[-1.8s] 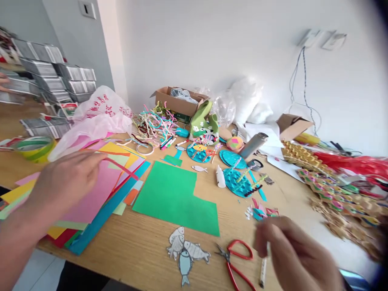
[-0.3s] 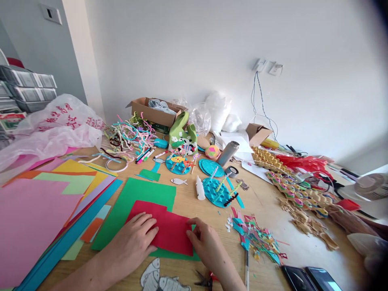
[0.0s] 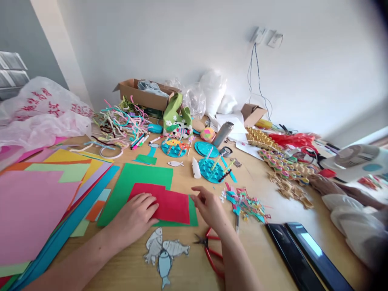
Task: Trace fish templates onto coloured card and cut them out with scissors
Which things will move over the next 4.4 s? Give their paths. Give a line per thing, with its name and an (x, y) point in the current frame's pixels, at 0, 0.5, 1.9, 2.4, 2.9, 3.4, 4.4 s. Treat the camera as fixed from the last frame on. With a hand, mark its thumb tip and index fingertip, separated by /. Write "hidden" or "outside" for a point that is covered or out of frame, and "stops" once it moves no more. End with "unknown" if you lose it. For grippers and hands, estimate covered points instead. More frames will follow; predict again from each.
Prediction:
small white fish template: (155, 239) (155, 239) (156, 234) (168, 224) (180, 213) (184, 221) (185, 201)
pale grey fish template: (153, 251) (153, 251) hidden hidden (175, 229) (176, 230) (164, 242)
right hand: (193, 195)/(191, 191) (219, 242)/(209, 233) (156, 244)/(156, 232) (164, 236)/(160, 244) (187, 207)/(185, 213) (186, 213)/(186, 222) (191, 199)/(187, 204)

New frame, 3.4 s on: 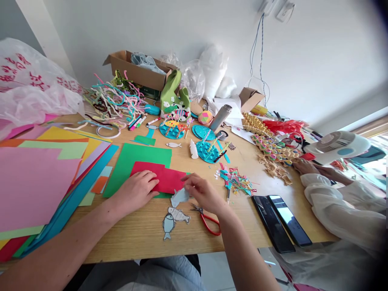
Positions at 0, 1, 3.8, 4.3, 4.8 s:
small white fish template: (182, 195) (183, 179) (172, 181) stops
pale grey fish template: (176, 200) (167, 211) stops
right hand: (185, 185)/(185, 193) (190, 174)/(186, 179) unknown

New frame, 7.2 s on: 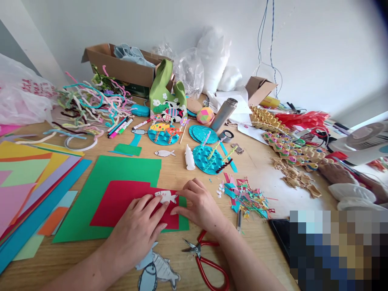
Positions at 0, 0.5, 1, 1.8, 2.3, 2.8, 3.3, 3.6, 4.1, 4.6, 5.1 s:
red-handled scissors: (204, 255) (204, 255) (204, 255) (204, 255) (204, 255) (204, 255) (204, 255) (204, 255) (206, 253) (226, 226) (224, 219)
clear pen: (239, 221) (239, 221) (239, 221) (239, 221) (239, 221) (239, 221) (236, 236) (244, 243) (225, 244) (248, 212) (203, 182)
right hand: (170, 213)/(175, 198) (169, 219)/(174, 203) (170, 223)/(176, 208) (170, 224)/(175, 208) (170, 224)/(176, 209) (172, 216)/(176, 203) (242, 228)/(243, 223) (246, 243)/(235, 236) (220, 262)/(214, 259) (237, 221)/(236, 225) (181, 176)/(182, 164)

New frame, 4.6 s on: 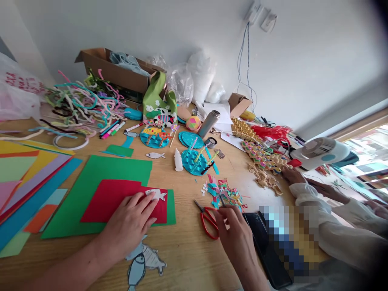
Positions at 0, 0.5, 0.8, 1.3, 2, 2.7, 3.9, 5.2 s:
clear pen: (225, 206) (187, 179) (183, 178) (180, 179) (178, 177) (162, 178) (162, 177) (170, 174)
left hand: (153, 214)/(159, 200) (156, 212)/(159, 199) (156, 214)/(159, 199) (157, 215)/(159, 199) (158, 216)/(159, 200) (160, 219)/(158, 199) (160, 218)/(158, 199) (157, 212)/(158, 200)
right hand: (216, 212)/(215, 216) (172, 172)/(172, 163) (170, 172)/(167, 174) (171, 174)/(168, 174) (165, 173)/(162, 177) (154, 178)/(154, 184) (154, 178)/(154, 184) (162, 174)/(164, 184)

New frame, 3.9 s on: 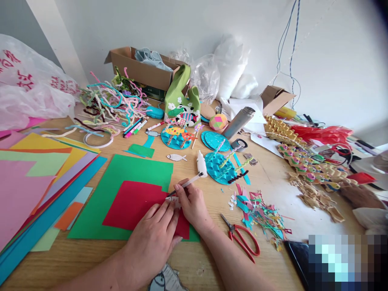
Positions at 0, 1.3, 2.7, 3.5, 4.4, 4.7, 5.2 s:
clear pen: (185, 184) (194, 183) (199, 187) (201, 189) stops
left hand: (181, 233)/(179, 209) (178, 225)/(180, 210) (178, 219)/(181, 206) stops
right hand: (176, 185)/(176, 191) (186, 181)/(187, 193) (189, 187)/(189, 193) (192, 187)/(191, 195) (192, 190)/(192, 197) (192, 191)/(192, 199) (190, 193)/(191, 199)

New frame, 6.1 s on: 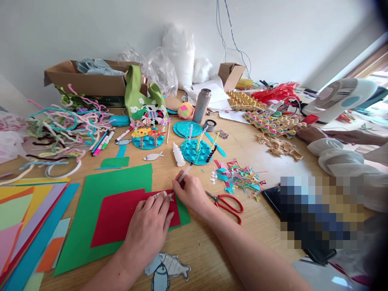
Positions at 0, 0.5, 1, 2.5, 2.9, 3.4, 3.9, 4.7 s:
clear pen: (182, 177) (187, 180) (190, 180) (191, 182) stops
right hand: (175, 183)/(176, 187) (177, 185)/(179, 189) (178, 184)/(181, 189) (179, 186)/(181, 191) (178, 188)/(181, 192) (177, 188)/(180, 194) stops

